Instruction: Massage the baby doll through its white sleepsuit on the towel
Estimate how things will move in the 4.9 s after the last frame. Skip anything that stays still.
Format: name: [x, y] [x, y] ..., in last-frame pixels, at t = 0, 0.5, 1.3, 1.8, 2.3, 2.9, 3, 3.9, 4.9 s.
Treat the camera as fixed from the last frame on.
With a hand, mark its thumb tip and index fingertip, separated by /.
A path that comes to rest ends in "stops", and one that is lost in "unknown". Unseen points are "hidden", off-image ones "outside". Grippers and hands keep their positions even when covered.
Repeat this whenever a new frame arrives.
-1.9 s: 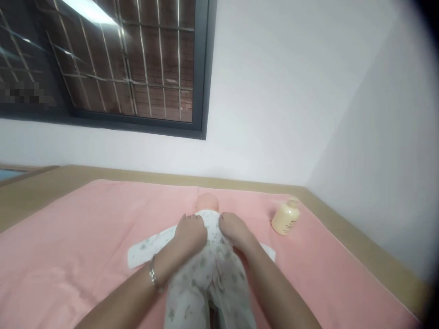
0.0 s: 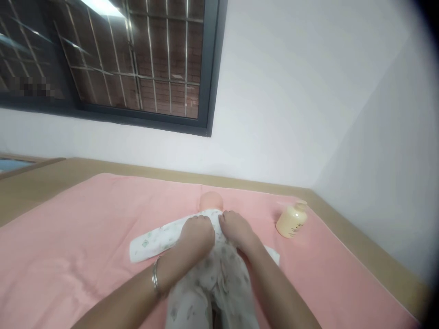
left hand: [208, 232]/[207, 234] [206, 212]/[201, 222] [209, 209]/[203, 219] [210, 210]/[204, 219] [210, 209]/[204, 218] [205, 235]/[205, 225] [204, 246]/[207, 233] [209, 211]/[203, 221] [219, 223]/[219, 226]
right hand: [222, 214]/[224, 221] [217, 220]/[221, 227] [217, 210]/[220, 223] [216, 210]/[220, 222] [218, 210]/[220, 222] [221, 213]/[225, 222] [223, 211]/[226, 222] [218, 220]/[220, 225] [216, 224]/[216, 227]

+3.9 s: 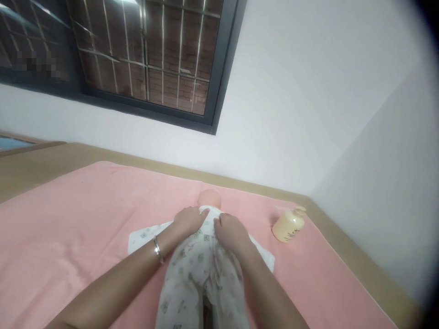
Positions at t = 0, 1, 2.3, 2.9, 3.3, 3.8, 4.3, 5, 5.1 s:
left hand: [208, 209]/[201, 218] [218, 221]/[218, 224] [213, 227]/[206, 219] [210, 208]/[202, 217] [209, 208]/[201, 217] [209, 207]/[202, 216] [209, 207]/[202, 216] [211, 232]/[208, 219] [208, 230]/[206, 223]
right hand: [217, 218]/[218, 223] [215, 222]/[214, 225] [220, 211]/[220, 221] [214, 210]/[218, 220] [219, 209]/[219, 222] [220, 209]/[220, 222] [220, 208]/[219, 221] [223, 211]/[224, 221] [223, 214]/[224, 222]

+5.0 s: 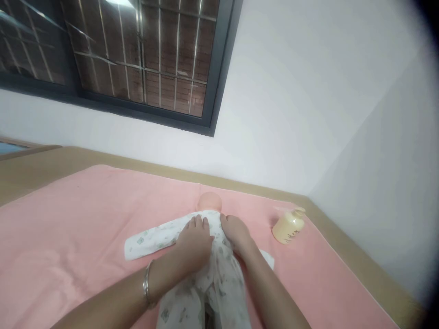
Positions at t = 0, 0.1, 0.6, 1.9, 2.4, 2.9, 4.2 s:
left hand: [211, 235]/[208, 222] [208, 234]/[206, 226] [201, 235]/[203, 222] [207, 222]/[202, 224] [206, 220]/[203, 225] [212, 216]/[203, 221] [208, 212]/[202, 219]
right hand: [223, 214]/[224, 224] [223, 217]/[224, 225] [219, 218]/[220, 224] [214, 219]/[216, 226] [211, 230]/[210, 234] [214, 215]/[218, 222] [216, 212]/[219, 222]

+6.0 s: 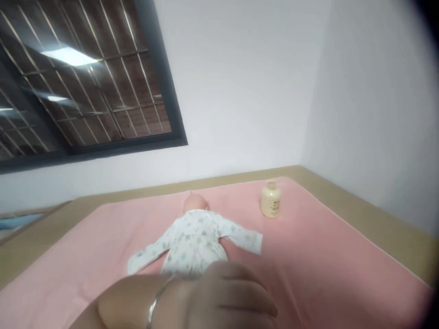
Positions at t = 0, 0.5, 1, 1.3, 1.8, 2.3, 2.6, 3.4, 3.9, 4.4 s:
baby doll in white sleepsuit: [194, 252] [194, 252] [194, 256] [191, 255] [191, 258] [193, 258] [192, 259] [194, 261] [194, 258] [192, 257]

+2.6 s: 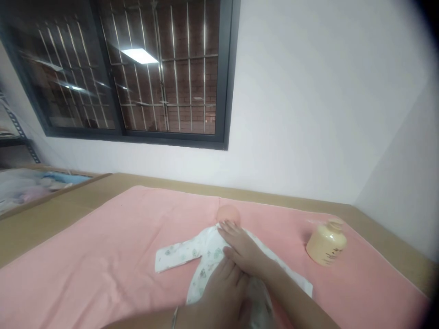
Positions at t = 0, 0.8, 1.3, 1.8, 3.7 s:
left hand: [244, 299]/[258, 263] [244, 302]/[257, 263] [242, 302]/[255, 277] [264, 285]/[276, 276] [210, 200]/[236, 200]
right hand: [224, 247]/[218, 229] [219, 243]/[216, 227] [260, 265]/[250, 239] [371, 272]/[354, 242] [218, 217]/[226, 189]

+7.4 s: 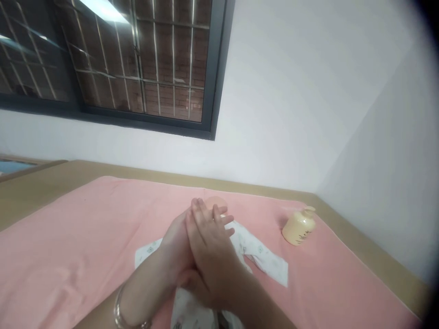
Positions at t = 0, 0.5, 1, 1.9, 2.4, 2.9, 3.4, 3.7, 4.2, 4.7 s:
left hand: [201, 221]/[221, 209] [242, 292]/[251, 250] [230, 294]/[240, 269] [232, 297]/[238, 270] [233, 296]/[236, 275] [231, 297]/[237, 272] [230, 295]/[238, 272] stops
right hand: [177, 274]/[186, 213] [250, 198]/[245, 181] [199, 234]/[190, 237] [222, 250]/[212, 232] [219, 239]/[210, 227] [210, 232]/[201, 227] [215, 241]/[207, 242] [214, 238]/[207, 226] [208, 245]/[197, 238] [206, 251]/[194, 242]

